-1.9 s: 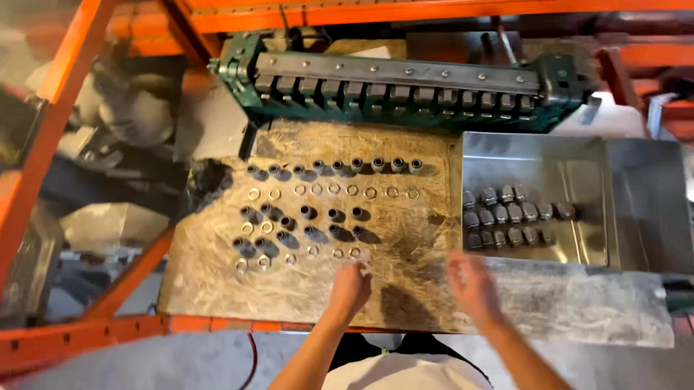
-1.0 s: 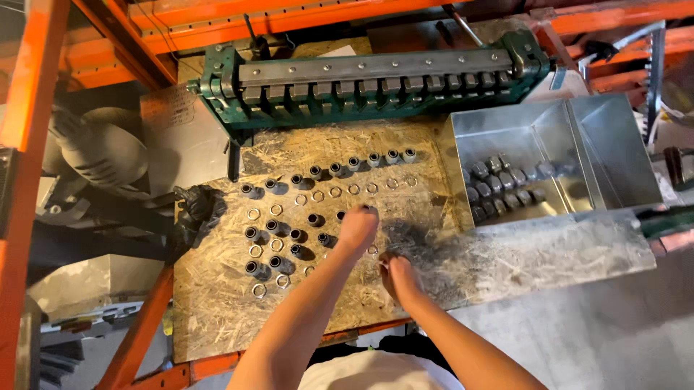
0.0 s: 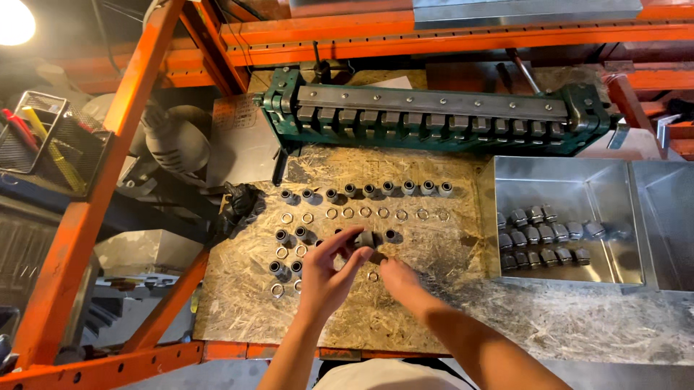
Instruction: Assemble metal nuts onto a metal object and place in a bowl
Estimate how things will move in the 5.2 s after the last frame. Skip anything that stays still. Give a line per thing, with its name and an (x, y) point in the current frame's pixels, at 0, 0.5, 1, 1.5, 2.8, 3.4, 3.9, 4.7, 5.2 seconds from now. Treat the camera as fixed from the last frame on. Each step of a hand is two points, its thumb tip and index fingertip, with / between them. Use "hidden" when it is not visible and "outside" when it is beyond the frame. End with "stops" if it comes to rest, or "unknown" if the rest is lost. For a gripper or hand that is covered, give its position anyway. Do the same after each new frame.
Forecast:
threaded metal fitting body: (365, 239) (361, 243) (389, 241) (395, 245) (399, 247) (403, 250) (409, 254) (412, 256) (408, 249)
thin silver lock nut: hidden hidden (420, 237) (417, 248) (422, 252) (425, 255) (429, 258) (432, 261) (424, 251)
left hand: (372, 253)/(362, 231) (363, 256)/(356, 237) (398, 258)/(392, 226) (400, 260)/(396, 227) (402, 265)/(400, 235) (408, 267)/(404, 236) (410, 273)/(407, 243) (413, 274)/(411, 243) (409, 266)/(405, 235)
right hand: (393, 281)/(387, 269) (387, 278)/(392, 270) (416, 254)/(422, 228) (415, 269)/(417, 240) (428, 261)/(417, 233) (432, 262)/(423, 241) (447, 254)/(432, 255) (432, 261)/(423, 266) (432, 262)/(422, 238)

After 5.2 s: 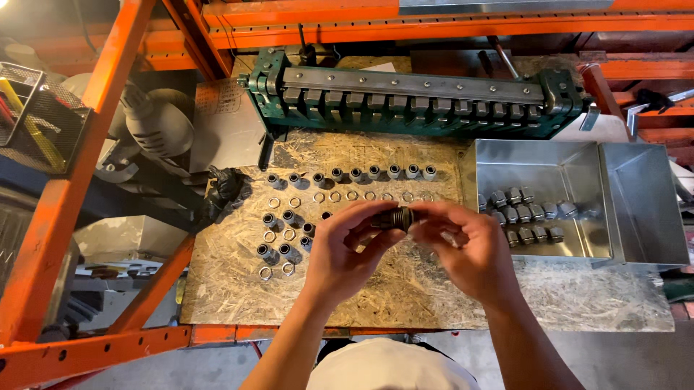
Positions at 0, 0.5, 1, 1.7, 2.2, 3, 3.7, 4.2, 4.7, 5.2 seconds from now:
threaded metal fitting body: (395, 219) (395, 216) (399, 210) (399, 207) (407, 206) (407, 206) (403, 221) (425, 217) (433, 217) (414, 209)
thin silver lock nut: (410, 219) (412, 216) (413, 210) (411, 208) (420, 206) (418, 206) (412, 222) (436, 219) (445, 218) (421, 209)
left hand: (396, 234)/(392, 205) (395, 231)/(393, 203) (403, 225)/(399, 197) (402, 222)/(397, 196) (415, 216)/(411, 190) (413, 214)/(407, 195) (404, 232)/(403, 206) (377, 226)/(383, 213) (396, 209)/(397, 199) (401, 216)/(405, 192)
right hand: (417, 231)/(407, 208) (417, 230)/(409, 207) (420, 230)/(413, 201) (416, 221)/(414, 200) (426, 218)/(423, 198) (424, 199)/(417, 193) (406, 224)/(405, 209) (436, 224)/(436, 207) (447, 225)/(450, 205) (417, 223)/(424, 196)

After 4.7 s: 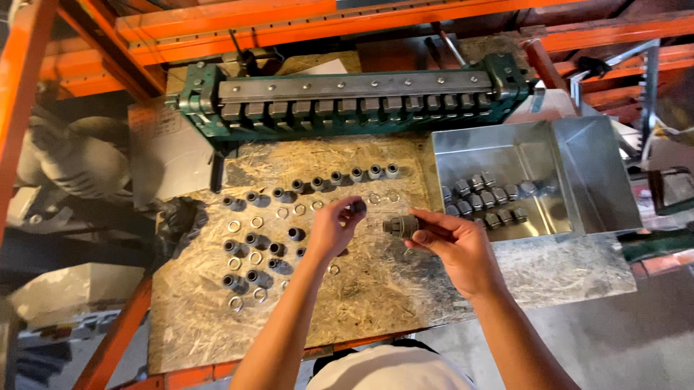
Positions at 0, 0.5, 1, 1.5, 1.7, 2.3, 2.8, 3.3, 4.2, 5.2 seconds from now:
threaded metal fitting body: (400, 226) (378, 225) (376, 228) (379, 231) (379, 230) (381, 230) (380, 229) (378, 232) (388, 236) (381, 239)
thin silver lock nut: (412, 226) (386, 224) (382, 225) (386, 229) (387, 229) (389, 229) (389, 229) (384, 232) (397, 235) (391, 237)
dark metal cap nut: (357, 207) (359, 229) (362, 240) (367, 242) (366, 234) (368, 235) (367, 230) (367, 239) (379, 241) (372, 239)
left hand: (364, 217)/(364, 206) (364, 240)/(364, 215) (365, 250)/(367, 230) (366, 252)/(374, 230) (364, 248)/(366, 217) (365, 248)/(359, 216) (369, 261)/(352, 198) (365, 252)/(361, 217) (383, 265)/(388, 227) (373, 258)/(375, 224)
right hand: (414, 234)/(415, 212) (383, 240)/(387, 210) (382, 237)/(380, 212) (386, 241)/(386, 214) (386, 243)/(387, 215) (385, 243)/(388, 213) (386, 242)/(387, 213) (386, 245)/(385, 217) (399, 239)/(392, 219) (385, 253)/(385, 223)

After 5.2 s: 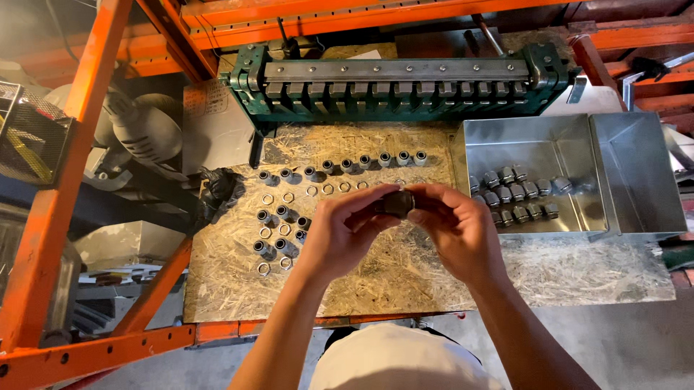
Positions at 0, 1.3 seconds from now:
threaded metal fitting body: (402, 203) (490, 191)
dark metal cap nut: (394, 203) (486, 183)
left hand: (393, 218)/(397, 187) (463, 237)/(459, 241)
right hand: (405, 217)/(407, 190) (479, 198)/(491, 191)

